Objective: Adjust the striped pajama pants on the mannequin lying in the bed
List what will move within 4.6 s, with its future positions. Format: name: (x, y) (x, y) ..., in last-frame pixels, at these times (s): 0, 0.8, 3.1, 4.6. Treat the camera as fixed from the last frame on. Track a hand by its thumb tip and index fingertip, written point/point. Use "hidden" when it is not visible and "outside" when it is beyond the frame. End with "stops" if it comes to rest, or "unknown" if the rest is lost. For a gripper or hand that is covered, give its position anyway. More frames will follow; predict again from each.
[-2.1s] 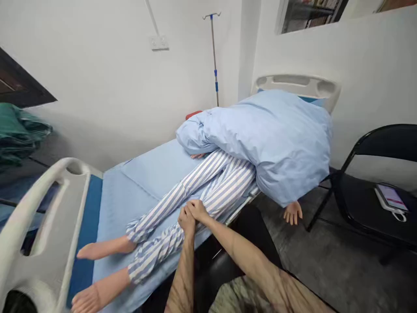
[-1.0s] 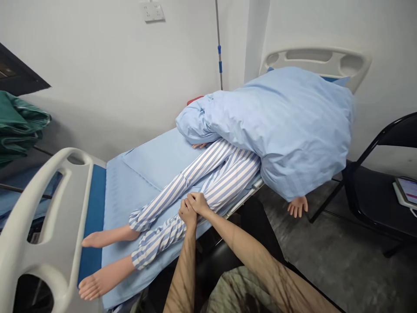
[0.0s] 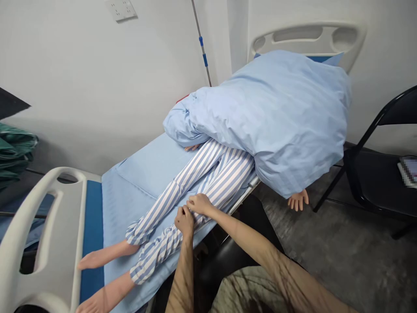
left hand: (184, 206)/(188, 212) (183, 194)/(185, 198) (199, 189)/(203, 194) (206, 182)/(209, 188)

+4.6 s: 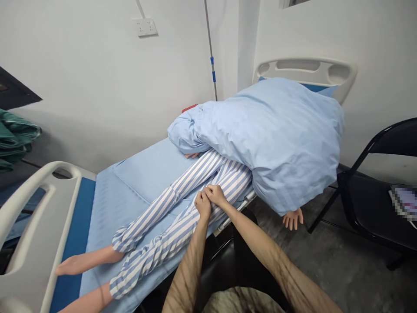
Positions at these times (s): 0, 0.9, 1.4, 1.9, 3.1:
left hand: (203, 192)/(206, 198) (204, 187)/(209, 196) (212, 184)/(218, 190) (206, 179)/(214, 185) (221, 174)/(226, 182)
right hand: (206, 188)/(212, 195) (211, 185)/(217, 192) (211, 180)/(217, 188) (215, 177)/(220, 185) (221, 167)/(225, 176)

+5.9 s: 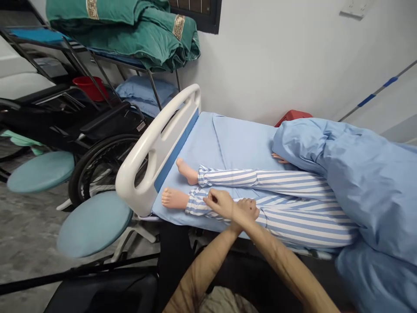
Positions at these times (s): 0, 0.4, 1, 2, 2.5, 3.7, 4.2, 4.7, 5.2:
mannequin leg in striped pajamas: (251, 179) (251, 179) (251, 179) (251, 179) (251, 179) (251, 179) (248, 178) (312, 150) (385, 148)
left hand: (255, 207)/(255, 205) (238, 206)/(238, 207) (216, 168)/(215, 169) (215, 152)/(214, 159) (215, 159)/(214, 166) (212, 164)/(212, 169) (186, 155)/(189, 158) (261, 111)/(231, 103) outside
right hand: (205, 197)/(210, 203) (215, 164)/(218, 170) (216, 163)/(220, 170) (218, 160)/(218, 169) (217, 159)/(214, 167) (214, 163)/(212, 167) (195, 188)/(195, 178) (246, 122)/(249, 112) outside

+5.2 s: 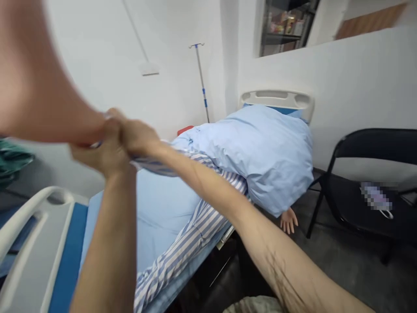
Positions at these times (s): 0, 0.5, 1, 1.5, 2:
mannequin leg in striped pajamas: (156, 163) (158, 216) (161, 222) (170, 167) (153, 181)
left hand: (114, 121)/(92, 123) (114, 245)/(118, 250) (115, 250)/(116, 263) (113, 134)/(119, 133) (99, 173)/(92, 177)
right hand: (102, 136)/(108, 124) (112, 263)/(112, 256) (125, 266)/(119, 263) (128, 133)/(136, 141) (101, 190)/(101, 176)

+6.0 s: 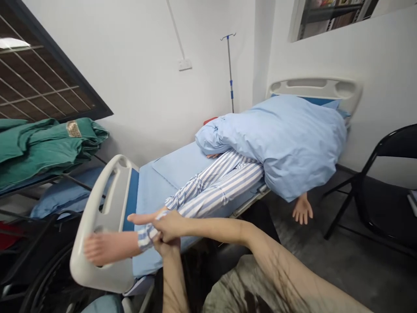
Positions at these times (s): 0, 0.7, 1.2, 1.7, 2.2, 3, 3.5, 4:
mannequin leg in striped pajamas: (192, 209) (226, 146) (198, 182) (206, 210) (202, 171) (205, 165) (207, 207) (206, 192)
left hand: (162, 226)/(165, 223) (222, 118)/(209, 113) (170, 186)/(168, 186) unknown
right hand: (162, 232)/(157, 224) (215, 131)/(209, 116) (172, 195)/(169, 185) (185, 238)/(182, 225) (179, 180)/(176, 170) (182, 171)/(179, 158) (189, 230)/(184, 222) (179, 213)/(176, 201)

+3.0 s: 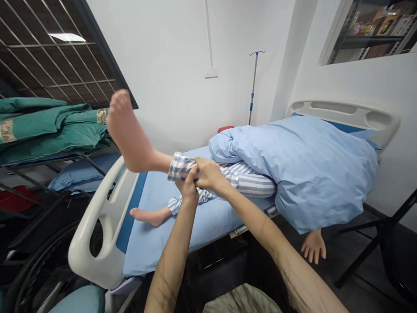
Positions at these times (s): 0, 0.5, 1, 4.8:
mannequin leg in striped pajamas: (202, 195) (202, 195) (202, 195) (188, 184)
mannequin leg in striped pajamas: (218, 176) (210, 218) (213, 202) (199, 219)
left hand: (195, 166)/(190, 165) (186, 225)/(185, 226) (180, 206)/(179, 205) (163, 200)/(164, 195)
right hand: (194, 177)/(193, 163) (187, 239)/(184, 228) (182, 219)/(181, 206) unknown

